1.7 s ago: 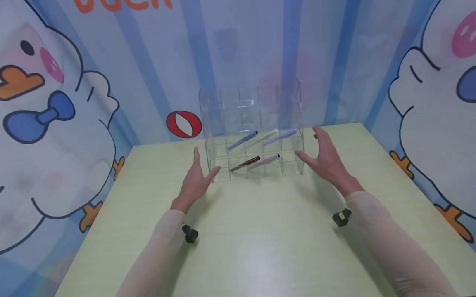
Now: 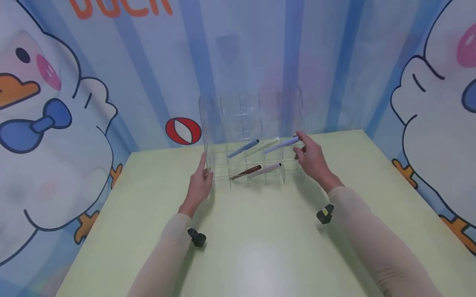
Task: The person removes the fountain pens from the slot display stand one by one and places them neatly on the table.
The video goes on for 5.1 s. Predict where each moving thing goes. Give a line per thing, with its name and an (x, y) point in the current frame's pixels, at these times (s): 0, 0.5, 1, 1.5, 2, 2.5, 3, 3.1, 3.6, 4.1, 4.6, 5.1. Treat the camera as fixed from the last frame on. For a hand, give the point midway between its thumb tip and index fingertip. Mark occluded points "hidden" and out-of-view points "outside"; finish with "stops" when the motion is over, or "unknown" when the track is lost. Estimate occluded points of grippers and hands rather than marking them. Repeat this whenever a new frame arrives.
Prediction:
lavender fountain pen: (281, 146) (281, 146) (282, 145) (286, 142) (291, 136) (299, 132) (299, 135) (299, 136) (292, 150) (285, 160) (275, 170) (264, 184)
right hand: (290, 139) (287, 140) (284, 140) (288, 137) (295, 130) (305, 125) (303, 127) (302, 127) (295, 139) (286, 148) (277, 156) (265, 167)

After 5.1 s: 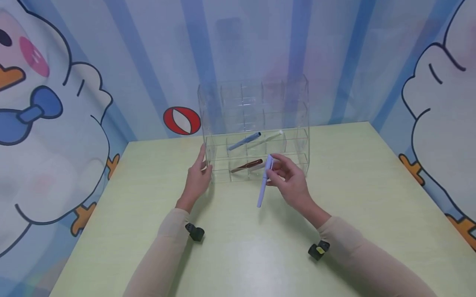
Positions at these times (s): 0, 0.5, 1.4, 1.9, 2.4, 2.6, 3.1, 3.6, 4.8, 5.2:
lavender fountain pen: (265, 181) (256, 199) (253, 210) (245, 218) (240, 219) stops
right hand: (266, 163) (256, 176) (249, 187) (251, 193) (240, 198) (242, 194) (256, 168) (270, 149) (279, 133) (275, 132)

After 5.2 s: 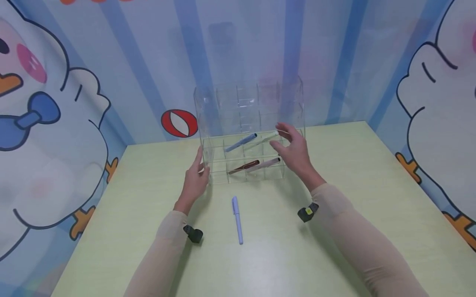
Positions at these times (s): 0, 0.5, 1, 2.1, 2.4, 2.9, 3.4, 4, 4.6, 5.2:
pale green fountain pen: (261, 141) (261, 141) (262, 141) (262, 139) (264, 138) (269, 131) (275, 120) (276, 119) (280, 126) (272, 141)
right hand: (271, 133) (269, 134) (268, 134) (266, 136) (269, 136) (273, 130) (282, 119) (288, 115) (289, 118) (279, 128)

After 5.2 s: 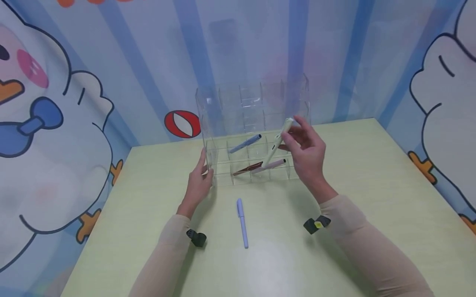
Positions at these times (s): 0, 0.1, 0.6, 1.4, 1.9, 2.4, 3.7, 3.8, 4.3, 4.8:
pale green fountain pen: (277, 144) (275, 145) (271, 153) (261, 173) (258, 183) (257, 192) (255, 213) (255, 214) (257, 219) (257, 222)
right hand: (284, 129) (281, 130) (277, 138) (265, 155) (261, 162) (257, 168) (251, 188) (251, 189) (252, 195) (252, 198)

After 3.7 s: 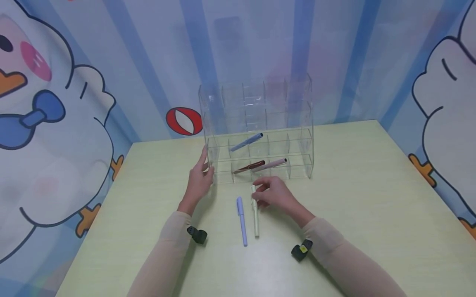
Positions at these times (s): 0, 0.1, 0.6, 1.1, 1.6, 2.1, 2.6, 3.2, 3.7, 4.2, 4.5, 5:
pale green fountain pen: (255, 211) (255, 212) (257, 217) (257, 220) stops
right hand: (251, 187) (251, 188) (252, 193) (252, 196) (251, 197) (252, 195) (259, 170) (267, 149) (264, 143) (253, 138) stops

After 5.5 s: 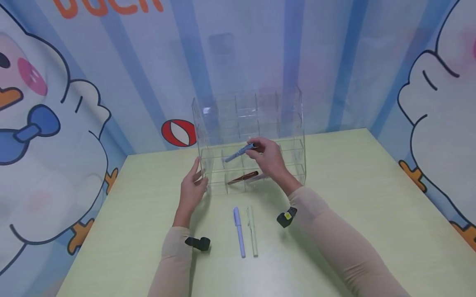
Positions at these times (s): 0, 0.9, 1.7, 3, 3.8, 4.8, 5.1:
blue fountain pen with black end: (240, 153) (242, 149) (248, 141) (261, 144) (278, 148) (270, 188) (269, 202)
right hand: (245, 148) (249, 143) (258, 136) (273, 138) (288, 137) (270, 166) (267, 176)

